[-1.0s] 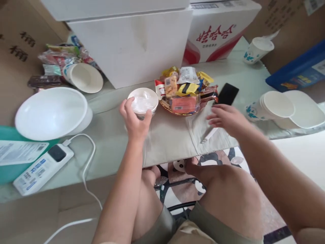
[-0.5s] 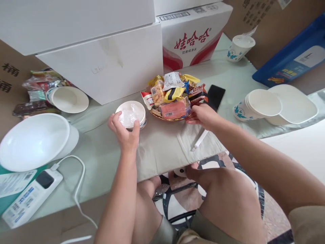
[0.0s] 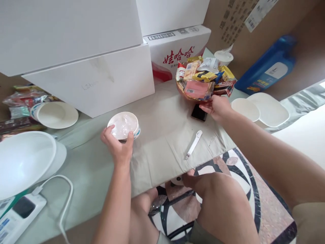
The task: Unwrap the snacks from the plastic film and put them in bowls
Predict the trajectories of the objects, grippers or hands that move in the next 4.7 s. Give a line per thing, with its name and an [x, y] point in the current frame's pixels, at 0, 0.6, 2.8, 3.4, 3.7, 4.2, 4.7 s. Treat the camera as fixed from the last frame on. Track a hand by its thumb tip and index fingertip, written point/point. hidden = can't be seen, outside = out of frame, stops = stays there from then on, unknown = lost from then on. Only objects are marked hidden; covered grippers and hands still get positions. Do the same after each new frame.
paper cup stuffed with plastic film: [124, 127] [169, 88] [209, 68] stops
basket of assorted snacks: [204, 81] [221, 76] [211, 42] hidden hidden hidden hidden
white plastic bowl: [21, 163] [21, 163] [21, 163] [21, 163] [24, 167] outside [94, 151]
left hand: [131, 135]/[113, 126] [175, 100]/[165, 95] [209, 74]/[210, 73] [77, 156]/[82, 168] [45, 178]/[54, 192] outside [43, 167]/[49, 181]
right hand: [206, 100]/[205, 97] [214, 91]/[215, 86] [234, 42]/[228, 48] [87, 147]/[97, 147] [47, 157]/[57, 152] [55, 143]/[56, 145] unknown

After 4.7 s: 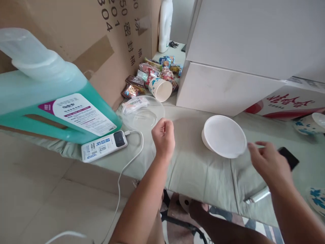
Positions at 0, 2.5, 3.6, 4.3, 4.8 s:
paper cup with blue leaf print: [160, 89] [160, 89] [260, 111] [265, 128] [265, 128]
blue snack packet: hidden [204, 113] [186, 127] [190, 129] [224, 157]
clear plastic film: hidden [193, 112] [185, 127] [190, 130] [223, 164]
left hand: [172, 122]/[170, 134] [187, 131]/[186, 141] [199, 140]/[197, 143] [192, 134]/[194, 128] [221, 157]/[216, 150]

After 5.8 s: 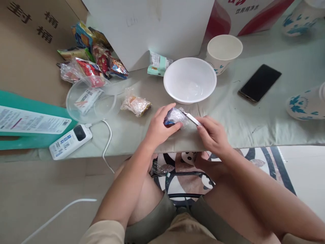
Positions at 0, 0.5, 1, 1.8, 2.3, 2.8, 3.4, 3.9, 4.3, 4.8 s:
blue snack packet: [174, 117] [170, 117] [178, 122] [179, 125] [192, 120] [190, 119] [186, 121] [187, 125] [206, 119] [236, 75]
brown cookie packet: hidden hidden hidden hidden hidden hidden hidden hidden [197, 124] [216, 89]
clear plastic film: [177, 117] [174, 116] [182, 123] [168, 120] [179, 119] [183, 119] [189, 135] [180, 134] [180, 131] [194, 129]
white utility knife: [192, 119] [191, 122] [216, 116] [226, 117] stops
left hand: [180, 124]/[176, 107] [178, 122]/[168, 106] [178, 129]/[173, 114] [162, 110]/[158, 116] [155, 117]/[155, 117] [175, 124]/[173, 120] [177, 135]/[174, 139] [175, 127]/[171, 130] [164, 120]/[161, 122] [174, 125]/[171, 127]
right hand: [197, 127]/[189, 123] [201, 129]/[191, 124] [221, 118]/[220, 113] [192, 123]/[188, 122] [235, 116]/[227, 115] [211, 125]/[209, 129] [205, 130]/[200, 124] [189, 131]/[182, 119] [200, 127]/[199, 111] [232, 72]/[225, 77]

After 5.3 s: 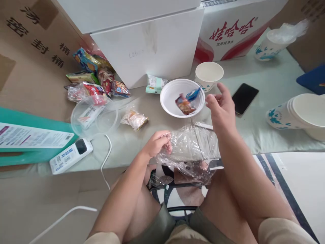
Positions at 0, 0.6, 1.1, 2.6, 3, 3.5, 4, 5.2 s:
blue snack packet: [193, 94] [183, 100] stops
brown cookie packet: [185, 104] [175, 110] stops
clear plastic film: [187, 150] [180, 156] [182, 142] [186, 146] [178, 150] [178, 147] [181, 137] [184, 135]
left hand: [172, 140]/[168, 142] [170, 151]/[163, 154] [167, 130]/[166, 131] [185, 180]/[180, 165] [162, 156]/[161, 157] [160, 150]/[155, 150] [161, 128]/[151, 123] [157, 136]/[158, 125]
right hand: [206, 96]/[213, 85] [182, 142]/[182, 143] [169, 163]/[164, 164] [181, 167]/[178, 169] [202, 196]/[189, 160] [203, 158]/[199, 152] [213, 136]/[210, 138] [215, 121]/[213, 122]

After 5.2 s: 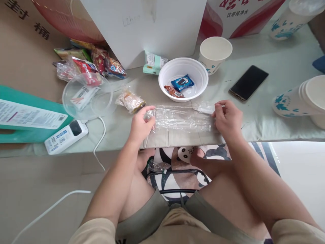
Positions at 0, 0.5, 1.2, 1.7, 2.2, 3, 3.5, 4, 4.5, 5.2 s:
clear plastic film: [182, 119] [183, 117] [178, 122] [180, 121] [175, 122] [181, 137] [189, 164] [186, 137] [182, 129] [185, 123]
left hand: [154, 119]/[155, 108] [163, 134]/[152, 105] [152, 135]/[153, 117] [176, 131]/[178, 125] [173, 148]/[178, 129] [170, 140]/[184, 135] [173, 135]/[180, 134] [166, 116]/[170, 113] [169, 129]/[168, 105] [179, 127]/[178, 123]
right hand: [216, 105]/[214, 107] [218, 103]/[221, 97] [211, 111]/[211, 103] [209, 110]/[210, 100] [190, 130]/[190, 119] [223, 122]/[219, 110] [194, 139]/[187, 138] [199, 120]/[195, 119] [199, 120]/[191, 113] [193, 126]/[189, 122]

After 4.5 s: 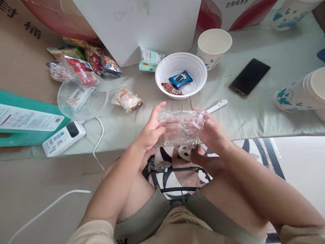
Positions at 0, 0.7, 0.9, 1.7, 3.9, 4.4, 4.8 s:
paper cup with blue leaf print: [213, 48] [213, 48] [213, 48] [213, 48] hidden [219, 70] [219, 70]
clear plastic film: [180, 127] [184, 121] [184, 121] [184, 134] hidden [221, 73] [220, 70]
left hand: [168, 128]/[166, 104] [177, 125]/[177, 121] [173, 123]/[174, 122] [169, 134]/[168, 132] [169, 106]/[164, 96] [166, 103]/[161, 95] [165, 100]/[160, 94]
right hand: [198, 118]/[190, 111] [192, 124]/[188, 121] [191, 126]/[189, 123] [197, 125]/[194, 126] unknown

